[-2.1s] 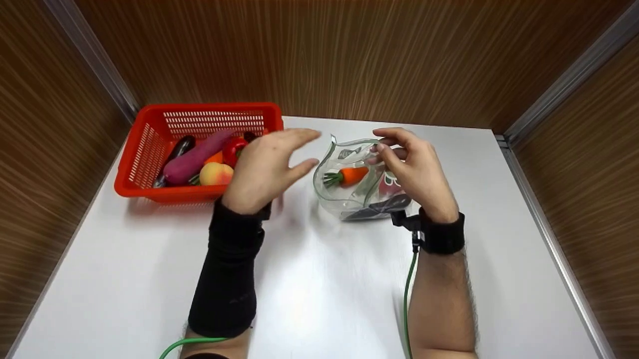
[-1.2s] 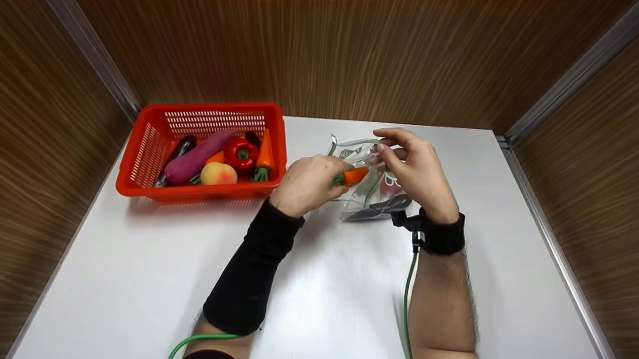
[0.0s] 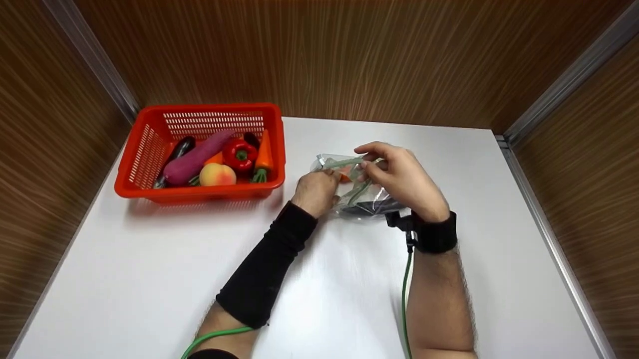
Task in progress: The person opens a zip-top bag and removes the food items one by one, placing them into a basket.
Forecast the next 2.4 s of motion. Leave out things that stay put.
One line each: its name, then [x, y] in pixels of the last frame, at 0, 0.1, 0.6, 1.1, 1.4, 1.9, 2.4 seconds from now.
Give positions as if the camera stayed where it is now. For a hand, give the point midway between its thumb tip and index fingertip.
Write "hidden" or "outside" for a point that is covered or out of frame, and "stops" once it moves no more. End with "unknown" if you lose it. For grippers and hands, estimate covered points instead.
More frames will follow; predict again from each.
clear zip-top bag with green print: [359, 186] [359, 187] [359, 185] [361, 183] [364, 179] [363, 174] [363, 172]
orange carrot with green top: [344, 177] [344, 178] [344, 181] [347, 179] [348, 173] [344, 161] [336, 154]
left hand: [345, 185] [344, 185] [336, 187] [338, 181] [340, 174] [334, 158] [324, 153]
right hand: [363, 157] [363, 158] [363, 159] [369, 152] [377, 142] [384, 136] [385, 135]

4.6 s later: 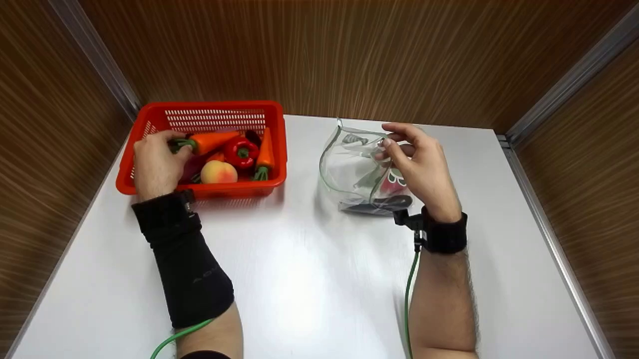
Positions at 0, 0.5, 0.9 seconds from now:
left hand: [193, 139] [203, 136] [232, 127]

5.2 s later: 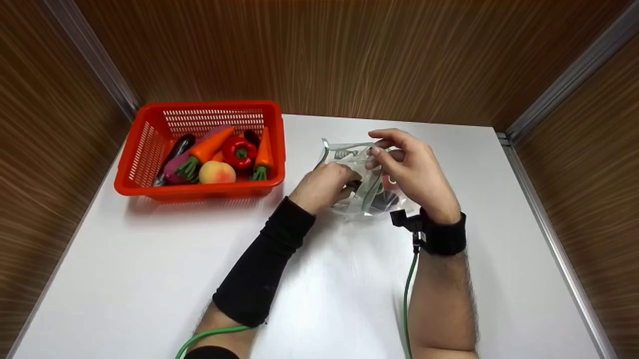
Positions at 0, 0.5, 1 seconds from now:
small dark eggplant: [367, 193] [353, 179] [347, 164]
left hand: [358, 186] [354, 173] [342, 155]

